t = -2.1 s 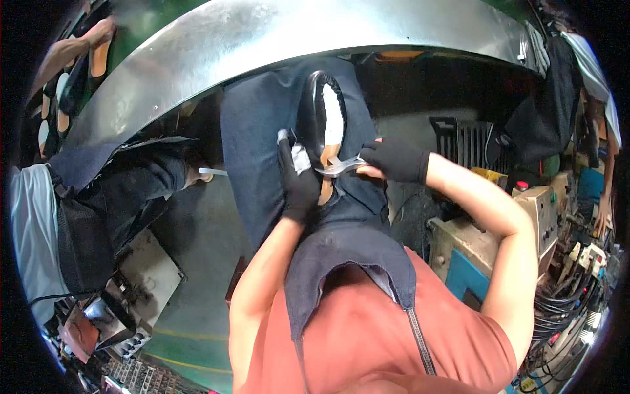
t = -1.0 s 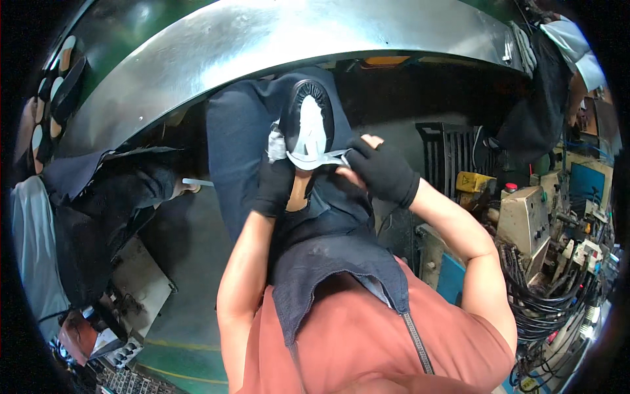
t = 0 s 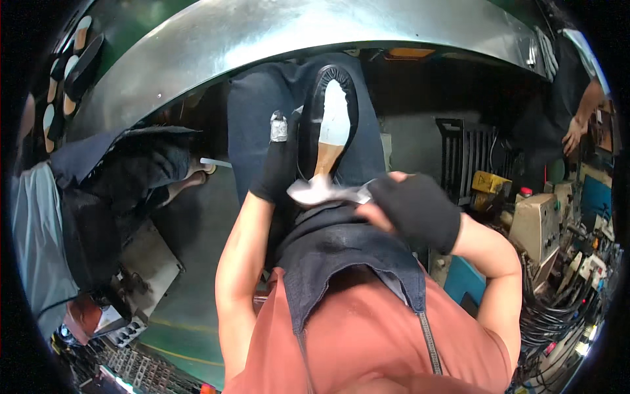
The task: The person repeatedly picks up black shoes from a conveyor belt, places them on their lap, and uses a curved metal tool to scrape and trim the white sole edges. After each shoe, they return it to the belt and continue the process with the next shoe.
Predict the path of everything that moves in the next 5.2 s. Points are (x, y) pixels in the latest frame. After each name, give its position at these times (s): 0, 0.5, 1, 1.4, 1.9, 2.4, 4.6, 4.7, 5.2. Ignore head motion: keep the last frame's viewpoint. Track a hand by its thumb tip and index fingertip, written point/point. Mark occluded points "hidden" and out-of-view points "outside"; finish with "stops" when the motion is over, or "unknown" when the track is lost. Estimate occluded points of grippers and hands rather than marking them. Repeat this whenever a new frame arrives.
metal lasting pliers: (340, 194) (360, 176) (343, 136) (371, 155) (343, 108) (343, 107) (314, 141) (304, 141) (318, 140)
black shoe with white and tan sole: (329, 128) (329, 131) (329, 132) (315, 86) outside outside hidden hidden hidden
black shoe with white and tan sole: hidden hidden hidden outside outside outside (294, 136) (295, 133) (300, 136)
left hand: (301, 135)/(309, 115) (313, 127)/(307, 115) (335, 150)/(315, 114) (308, 90)/(301, 68) outside outside (252, 78)/(306, 96) (282, 73)/(308, 95) (265, 85)/(305, 97)
right hand: (365, 211)/(378, 199) (373, 194)/(379, 200) (357, 153)/(361, 155) (372, 170)/(360, 185) (352, 110)/(346, 115) (350, 108)/(342, 105) (324, 155)/(318, 175) (312, 158)/(307, 170) (332, 146)/(321, 166)

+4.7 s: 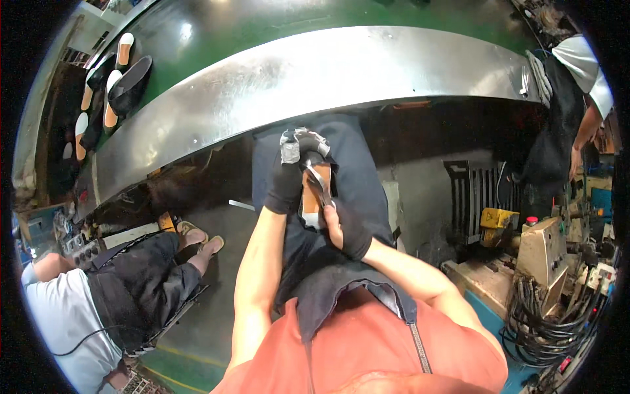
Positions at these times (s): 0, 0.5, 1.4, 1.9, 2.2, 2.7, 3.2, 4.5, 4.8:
metal lasting pliers: (321, 191) (333, 191) (339, 185) (342, 182) (345, 166) (353, 184) (339, 192) (363, 220) (339, 268)
black shoe with white and tan sole: (314, 185) (318, 188) (329, 238) (319, 189) (326, 187) (333, 190) (324, 187) (329, 184) (335, 180)
left hand: (304, 138)/(324, 154) (290, 147)/(322, 156) (358, 279)/(318, 205) (302, 184)/(287, 161) (318, 193)/(310, 180) (307, 186)/(298, 168) (323, 173)/(296, 156) (319, 223)/(318, 216) (346, 217)/(321, 200)
right hand: (328, 206)/(324, 217) (345, 196)/(336, 213) (364, 291)/(358, 274) (352, 189)/(351, 216) (354, 164)/(344, 182) (364, 194)/(375, 191) (364, 207)/(374, 194) (376, 228)/(382, 229) (353, 268)/(353, 250)

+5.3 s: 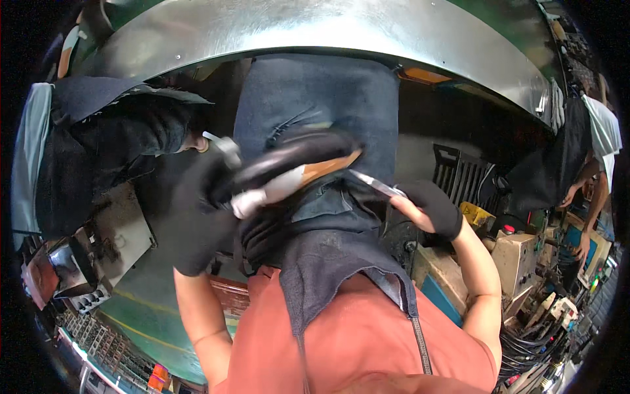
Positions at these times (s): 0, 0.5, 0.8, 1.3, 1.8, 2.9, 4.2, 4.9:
metal lasting pliers: (376, 184) (365, 163) (345, 159) (322, 192) (364, 150) (363, 172) (377, 123) (364, 108)
black shoe with white and tan sole: (297, 169) (349, 130) (337, 120) (324, 111) (339, 124) (336, 123) (331, 126) outside
left hand: (262, 200)/(236, 145) (332, 170)/(312, 134) (331, 170)/(308, 130) (321, 128)/(293, 100) (307, 109)/(317, 104) (323, 103)/(312, 92) (343, 151)/(313, 89) outside
right hand: (393, 202)/(397, 203) (378, 177)/(384, 185) (360, 169)/(372, 161) (338, 214)/(358, 198) (377, 168)/(382, 174) (376, 188)/(380, 192) (380, 147)/(372, 164) (367, 118)/(364, 109)

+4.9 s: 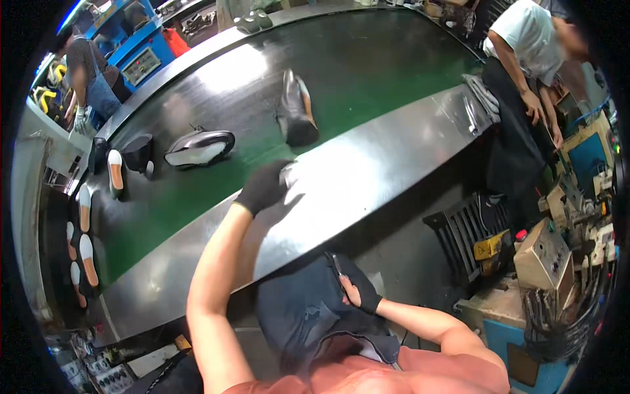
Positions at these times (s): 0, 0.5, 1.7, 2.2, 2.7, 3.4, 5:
metal lasting pliers: (337, 270) (338, 281) (363, 298) (307, 329) (315, 320) (327, 307) (349, 330)
black shoe with all-white sole: (200, 149) (207, 150) (301, 325) (294, 330) (315, 365) (318, 316) (320, 300)
left hand: (277, 168)/(277, 150) (195, 167)/(174, 155) (300, 322)/(292, 303) (263, 320)/(293, 306) outside/(294, 344) (300, 317)/(294, 307) (316, 330)/(314, 327)
right hand: (341, 279)/(338, 269) (338, 278)/(336, 284) (373, 315)/(364, 325) (318, 333)/(316, 346) (358, 382)/(351, 373) (334, 313)/(335, 321) (361, 337)/(369, 337)

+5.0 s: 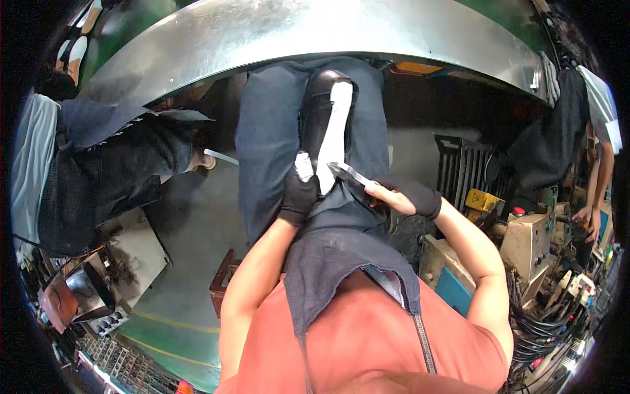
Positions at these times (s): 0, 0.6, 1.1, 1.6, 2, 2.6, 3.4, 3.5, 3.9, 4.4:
metal lasting pliers: (354, 176) (350, 198) (355, 197) (379, 180) (340, 165) (323, 192) (343, 134) (343, 130) (357, 159) (381, 153)
black shoe with all-white sole: (328, 133) (325, 134) (324, 143) (327, 134) (334, 131) (324, 115) (328, 124) (327, 123) (323, 122) (334, 124)
left hand: (310, 165)/(306, 163) (315, 179)/(312, 164) (318, 202)/(291, 162) (324, 157)/(305, 128) (335, 174)/(302, 135) (320, 130)/(292, 107) (296, 116)/(321, 131) (305, 124)/(314, 121) (312, 117)/(299, 101) (326, 109)/(314, 99)
right hand: (367, 190)/(371, 198) (361, 215)/(369, 211) (376, 212)/(382, 204) (391, 200)/(393, 205) (356, 177)/(370, 169) (346, 202)/(358, 194) (364, 148)/(376, 143) (361, 146)/(375, 141) (374, 180)/(386, 170) (393, 172)/(400, 173)

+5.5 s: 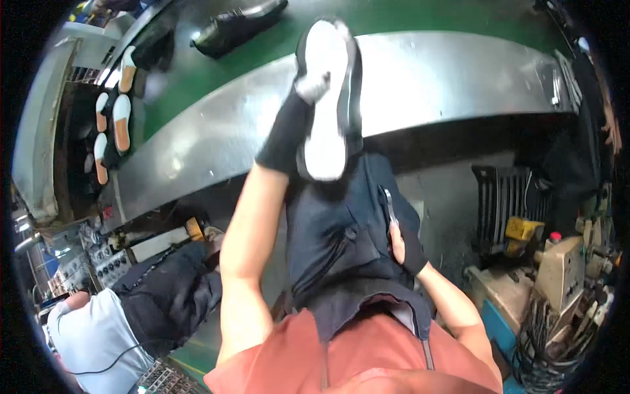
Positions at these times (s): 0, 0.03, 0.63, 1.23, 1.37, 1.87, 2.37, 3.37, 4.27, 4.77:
metal lasting pliers: (390, 209) (389, 205) (381, 192) (381, 200) (375, 195) (398, 208) (384, 225) (372, 220) (353, 227) (345, 242)
black shoe with all-white sole: (329, 98) (327, 68) outside outside outside outside outside hidden hidden hidden
black shoe with white and tan sole: (238, 27) (238, 27) (253, 23) (235, 22) (235, 23) (261, 152) (339, 219) (334, 226) (334, 228) (333, 235)
left hand: (320, 94)/(330, 83) (306, 52)/(328, 51) (256, 24)/(242, 26) (249, 39)/(212, 34) (251, 37)/(212, 42) (231, 195)/(214, 165) (347, 170)/(352, 167) (305, 179)/(344, 182) (320, 191)/(346, 193) (320, 215)/(346, 212)
right hand: (392, 225)/(389, 236) (390, 221)/(387, 233) (383, 202)/(384, 219) (383, 213)/(383, 231) (379, 206)/(379, 224) (398, 222)/(394, 235) (390, 250)/(382, 256) (386, 235)/(368, 224) (362, 246)/(348, 247) (347, 254)/(339, 247)

